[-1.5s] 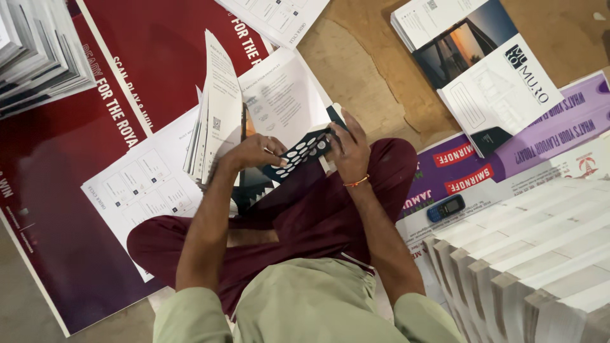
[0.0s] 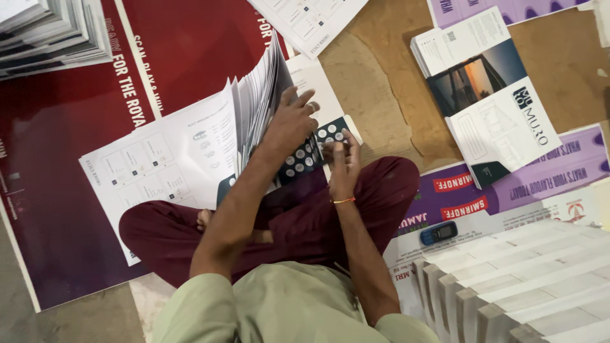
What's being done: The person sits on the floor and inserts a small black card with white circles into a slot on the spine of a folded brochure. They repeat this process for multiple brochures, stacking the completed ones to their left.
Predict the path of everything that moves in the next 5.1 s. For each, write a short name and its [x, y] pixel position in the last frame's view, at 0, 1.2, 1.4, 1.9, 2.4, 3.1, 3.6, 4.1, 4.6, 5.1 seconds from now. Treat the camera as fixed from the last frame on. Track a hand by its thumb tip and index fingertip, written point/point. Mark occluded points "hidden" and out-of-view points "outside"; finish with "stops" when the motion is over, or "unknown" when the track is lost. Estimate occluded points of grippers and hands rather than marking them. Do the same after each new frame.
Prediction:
stack of white brochures with dark dotted pockets: [234, 152] [232, 147] [239, 148] [246, 147] [245, 147] [255, 143] [253, 144] [246, 143] stops
left hand: [311, 125]/[311, 130] [309, 145]/[304, 141] [298, 151]/[296, 143] [297, 167]/[289, 162] [305, 143]/[300, 138] [336, 124]/[346, 102] [309, 112]/[307, 119] [308, 112]/[310, 110] [321, 145]/[322, 130] [299, 153]/[297, 149]
right hand: [333, 146]/[343, 131] [299, 175]/[308, 158] [351, 147]/[364, 136] [352, 141]/[360, 128] [355, 133]/[358, 132] [354, 133]/[369, 120] [338, 142]/[348, 126] [260, 179]/[273, 152] [278, 192]/[285, 169] [361, 137]/[370, 126]

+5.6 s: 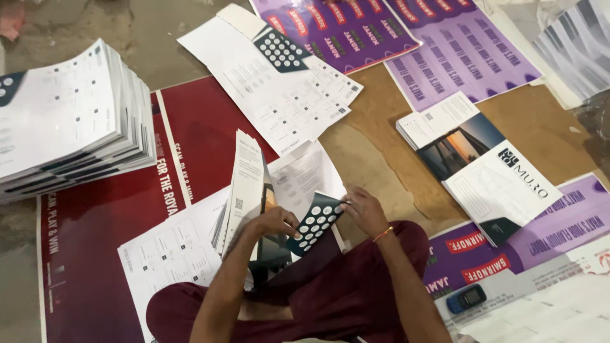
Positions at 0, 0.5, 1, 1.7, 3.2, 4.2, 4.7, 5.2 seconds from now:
stack of white brochures with dark dotted pockets: [243, 224] [247, 227] [261, 220] [259, 220] [252, 221] [246, 232] [242, 216] [237, 219]
left hand: [296, 237]/[293, 232] [322, 196]/[321, 193] [338, 193]/[346, 182] [304, 188]/[296, 171] [318, 216]/[307, 193] [303, 234]/[290, 216] [295, 222]/[278, 208] [315, 205]/[301, 189]
right hand: [344, 206]/[346, 200] [354, 203]/[359, 206] [353, 201]/[368, 187] [350, 196]/[368, 186] [321, 188]/[343, 179] [310, 201]/[331, 188] [310, 193]/[331, 178] [325, 180]/[347, 170]

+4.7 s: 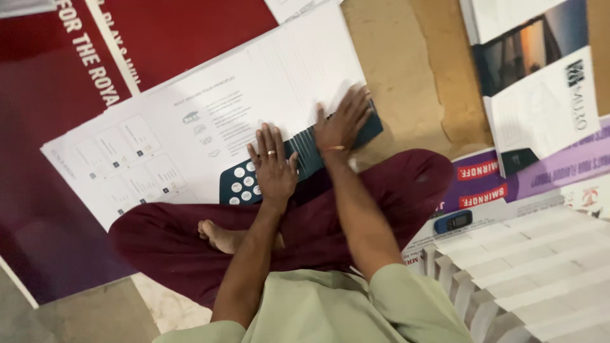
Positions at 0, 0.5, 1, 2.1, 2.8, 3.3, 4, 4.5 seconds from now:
stack of white brochures with dark dotted pockets: [219, 133] [212, 132] [226, 144] [239, 139] [193, 175] [107, 208] [244, 156] [152, 166]
left hand: [295, 152]/[273, 130] [326, 131]/[308, 102] [303, 149]/[289, 123] [249, 105]/[240, 80] [219, 208]/[204, 171] [139, 225]/[113, 216] [59, 223]/[32, 210] [20, 258]/[1, 238]
right hand: [319, 105]/[356, 88] [344, 84]/[379, 74] [307, 135]/[339, 122] [365, 114]/[406, 88] [337, 145]/[364, 106] [244, 174]/[245, 147] [257, 160]/[256, 134] [276, 140]/[264, 114]

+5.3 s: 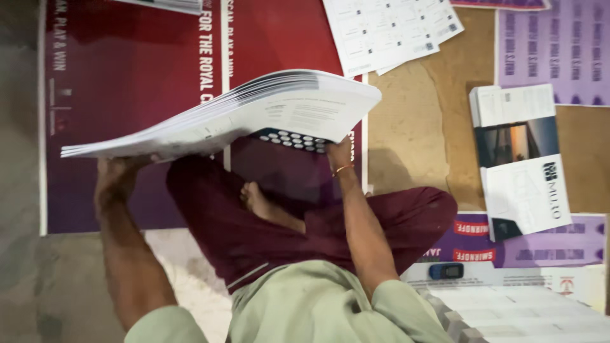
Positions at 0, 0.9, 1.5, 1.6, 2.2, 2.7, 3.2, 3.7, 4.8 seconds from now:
stack of white brochures with dark dotted pockets: [238, 122] [228, 128] [244, 146] [251, 137] [256, 132] [259, 131] [250, 126] [243, 121] [231, 118]
left hand: [152, 153]/[141, 140] [156, 147]/[142, 144] [182, 159]/[166, 161] [182, 156]/[164, 161] [190, 149]/[159, 151] [193, 147]/[157, 147] [258, 144]/[230, 117] [310, 152]/[298, 129] [303, 144]/[292, 123]
right hand: [325, 142]/[327, 127] [325, 155]/[333, 137] [332, 169]/[349, 143] [333, 167]/[355, 143] [326, 156]/[342, 129] [328, 132]/[350, 104] [321, 128]/[341, 103] [315, 122]/[334, 99] [312, 134]/[336, 113]

